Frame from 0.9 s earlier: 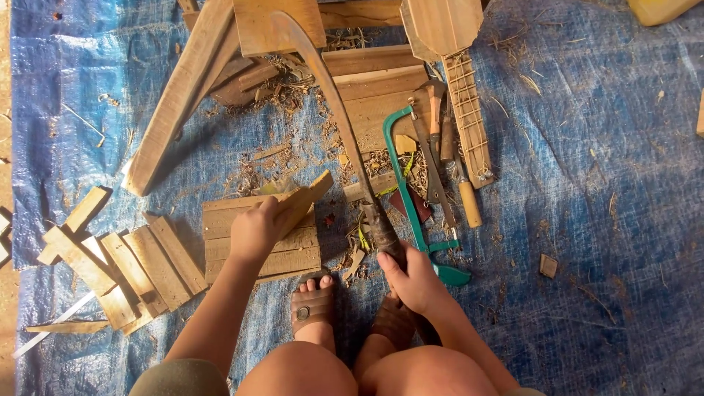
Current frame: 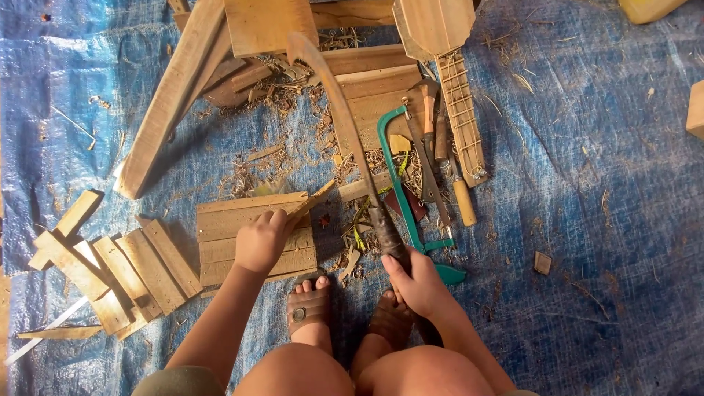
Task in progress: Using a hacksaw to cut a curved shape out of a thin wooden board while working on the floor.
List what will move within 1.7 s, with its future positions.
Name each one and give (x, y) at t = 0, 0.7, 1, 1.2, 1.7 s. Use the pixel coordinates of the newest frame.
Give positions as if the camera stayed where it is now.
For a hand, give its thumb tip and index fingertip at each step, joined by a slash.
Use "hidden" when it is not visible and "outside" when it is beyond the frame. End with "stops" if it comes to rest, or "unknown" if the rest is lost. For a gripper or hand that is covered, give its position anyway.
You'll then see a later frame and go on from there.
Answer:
thin rounded wooden board: (306, 206) (304, 206) (297, 210) (297, 218) (275, 199)
long curved machete: (364, 174) (339, 227) (333, 217) (332, 214) (343, 206)
left hand: (294, 220)/(279, 225) (291, 217)/(276, 218) (291, 209)/(267, 213) (285, 204)/(267, 208) (260, 210)/(251, 206)
right hand: (387, 257)/(384, 268) (362, 282)/(374, 291) (360, 272)/(371, 281) (358, 273)/(367, 280) (367, 276)/(373, 264)

